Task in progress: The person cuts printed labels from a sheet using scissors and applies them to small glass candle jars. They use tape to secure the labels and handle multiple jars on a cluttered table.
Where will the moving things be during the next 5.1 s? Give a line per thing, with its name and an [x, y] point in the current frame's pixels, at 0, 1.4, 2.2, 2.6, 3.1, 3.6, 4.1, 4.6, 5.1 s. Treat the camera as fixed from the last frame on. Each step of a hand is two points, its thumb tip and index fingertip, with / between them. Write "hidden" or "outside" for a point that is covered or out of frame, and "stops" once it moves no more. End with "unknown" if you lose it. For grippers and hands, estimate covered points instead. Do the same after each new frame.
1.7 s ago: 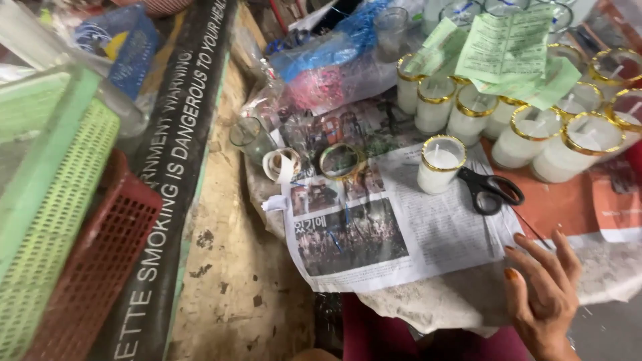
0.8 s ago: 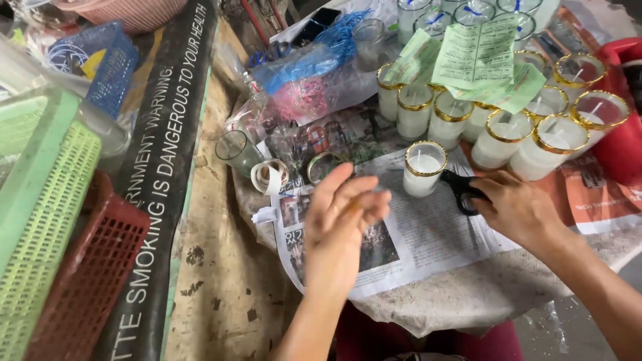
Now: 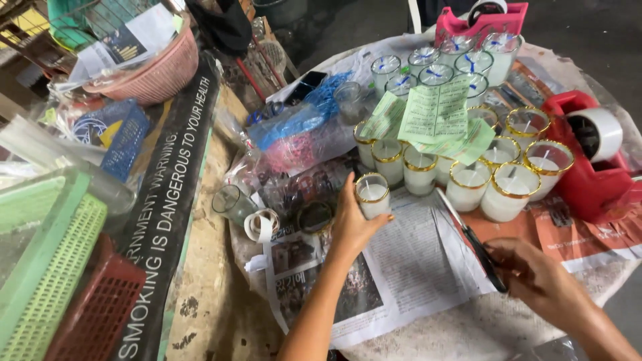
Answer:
black-handled scissors: [475, 247] [488, 241] [458, 271] [458, 271] [458, 271] [458, 261] [433, 353] outside outside
green label sheet with red and green print: [463, 143] [404, 202] [342, 258] [340, 297] [345, 293] [319, 279] [282, 300] [253, 336] [254, 337]
left hand: [385, 213]/[348, 173] [395, 257]/[398, 257] [364, 322]/[356, 312] [333, 333]/[342, 298] [339, 312]/[349, 301] [324, 288]/[325, 271] [287, 309]/[272, 277] [261, 347]/[239, 314] [260, 346]/[238, 313]
right hand: [499, 275]/[488, 249] [488, 271]/[467, 247] [410, 271]/[407, 235] [414, 270]/[398, 250] [412, 256]/[406, 262] [485, 282]/[477, 256] outside/[437, 335] outside/[353, 355] outside/[353, 354]

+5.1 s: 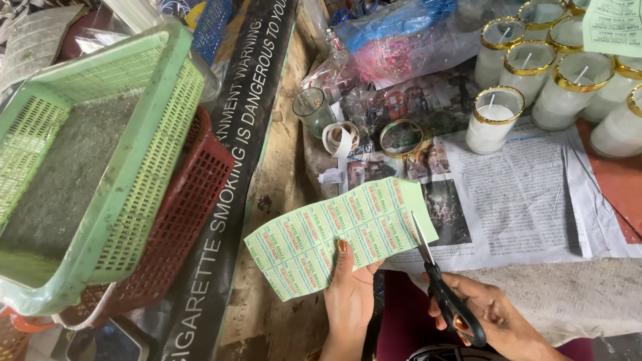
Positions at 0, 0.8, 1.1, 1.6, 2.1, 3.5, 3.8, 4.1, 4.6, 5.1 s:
black-handled scissors: [438, 285] [442, 287] [433, 286] [415, 286] [397, 287] [615, 293] [613, 270] [595, 265] [599, 264] [584, 272]
green label sheet with red and green print: [341, 236] [340, 243] [336, 248] [328, 262] [317, 282] [554, 122] [555, 124] [546, 126] [546, 130] [543, 136]
left hand: [345, 246]/[319, 212] [343, 253]/[317, 220] [340, 258]/[321, 227] [331, 270]/[323, 245] [324, 291]/[312, 264] [524, 127]/[488, 166] [530, 130]/[503, 169] [523, 133]/[497, 170] [522, 137]/[503, 172] [518, 144]/[493, 178]
right hand: [458, 316]/[426, 279] [456, 319]/[430, 278] [448, 318]/[429, 279] [431, 314]/[413, 278] [408, 313]/[392, 275] [600, 338]/[549, 298] [590, 315]/[553, 272] [579, 305]/[548, 268] [584, 307]/[548, 266] [571, 312]/[549, 277]

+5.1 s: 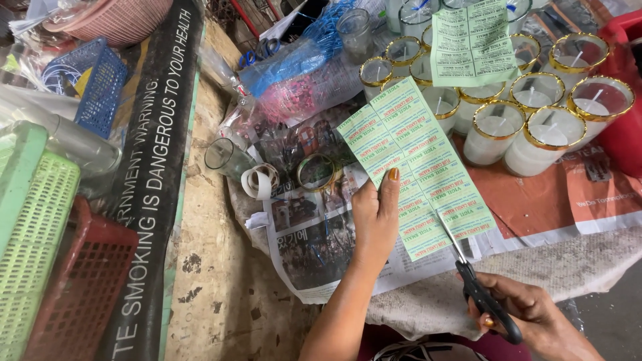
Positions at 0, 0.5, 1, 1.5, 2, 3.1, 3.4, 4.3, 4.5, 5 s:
black-handled scissors: [471, 281] [472, 280] [471, 278] [469, 276] [466, 269] [469, 254] [471, 253] [475, 237] [471, 236] [470, 223]
green label sheet with red and green print: [415, 167] [427, 182] [429, 189] [433, 200] [441, 207] [451, 220] [450, 220] [451, 229] [448, 228] [444, 250]
left hand: [397, 177]/[387, 209] [407, 189]/[397, 220] [411, 198]/[397, 229] [417, 206]/[409, 222] [427, 212]/[417, 223] [450, 227]/[447, 210] [450, 228]/[441, 235] [458, 236]/[436, 252] [455, 238]/[433, 254] [449, 240]/[440, 220]
right hand: [481, 310]/[463, 280] [475, 313]/[460, 279] [482, 314]/[467, 275] [471, 313]/[462, 269] [472, 306]/[464, 267] [470, 287]/[460, 254] [469, 281]/[459, 250] [473, 265]/[460, 240] [468, 264]/[456, 239] [473, 249]/[462, 245]

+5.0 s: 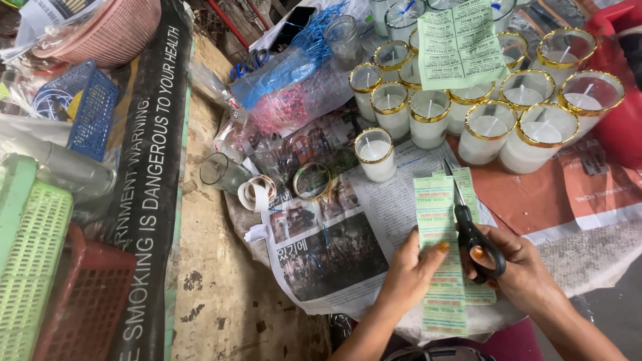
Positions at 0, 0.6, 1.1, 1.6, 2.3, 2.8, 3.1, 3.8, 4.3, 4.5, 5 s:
black-handled scissors: [466, 223] [534, 265] [520, 259] [517, 256] [519, 254] [524, 249] [524, 274] [520, 267] [518, 264] [515, 261] [515, 258]
green label sheet with red and green print: [441, 253] [419, 222] [443, 212] [453, 216] [458, 222] [451, 226] [446, 212] [457, 221] [460, 226] [462, 229] [456, 233]
left hand: [445, 242]/[436, 222] [407, 211]/[400, 210] [427, 208]/[407, 223] [440, 210]/[417, 227] [446, 214]/[423, 230] [447, 212]/[424, 226] [441, 200]/[419, 214] [454, 205]/[432, 219] [459, 207]/[435, 221] [462, 209]/[438, 222] [464, 211]/[444, 226]
right hand: [470, 249]/[459, 245] [561, 296]/[537, 260] [540, 294]/[509, 270] [533, 290]/[506, 261] [534, 288]/[508, 262] [541, 282]/[515, 257] [542, 301]/[517, 283] [535, 300]/[509, 275] [534, 298]/[507, 264] [534, 289]/[507, 262] [532, 291]/[509, 260]

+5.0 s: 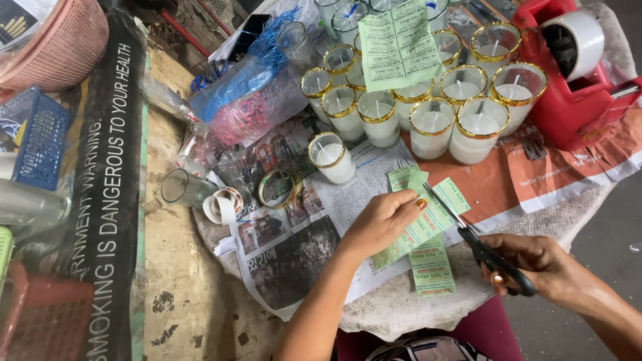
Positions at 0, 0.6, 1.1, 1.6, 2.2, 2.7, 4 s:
black-handled scissors: [478, 246] [497, 256] [477, 250] [476, 247] [486, 242] [471, 254] [478, 234]
green label sheet with red and green print: [415, 229] [393, 203] [406, 210] [412, 212] [406, 205] [412, 204] [417, 205]
left hand: [421, 206]/[403, 223] [377, 199]/[369, 212] [392, 204]/[385, 216] [396, 207]/[392, 217] [397, 195]/[393, 206] [404, 194]/[399, 204] [396, 209]/[396, 196]
right hand: [495, 276]/[473, 249] [511, 280]/[492, 267] [488, 279]/[474, 267] [488, 279]/[470, 258] [494, 270]/[481, 255] [481, 285]/[465, 266] [487, 266]/[475, 244]

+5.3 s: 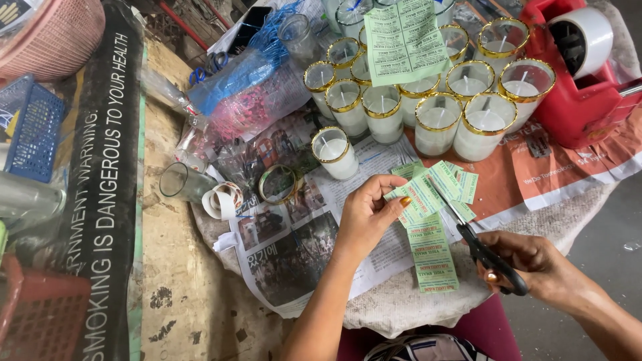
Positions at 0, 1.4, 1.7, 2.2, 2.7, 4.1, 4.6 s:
black-handled scissors: [475, 244] [463, 249] [463, 249] [482, 230] [505, 216] [484, 262] [469, 241]
green label sheet with red and green print: [421, 195] [415, 189] [416, 189] [436, 183] hidden hidden hidden
green printed label strip: [430, 246] [430, 246] [430, 246] [430, 246] [430, 246] [397, 189] [407, 204]
left hand: [405, 201]/[406, 188] [406, 193]/[400, 176] [407, 191]/[399, 175] [442, 186]/[437, 169] [406, 164]/[405, 164] [391, 184]/[386, 172] [400, 199]/[397, 182]
right hand: [483, 274]/[470, 256] [472, 276]/[455, 260] [472, 273]/[457, 259] [487, 261]/[476, 236] [506, 247]/[499, 235] [499, 291]/[476, 267] [479, 274]/[464, 248]

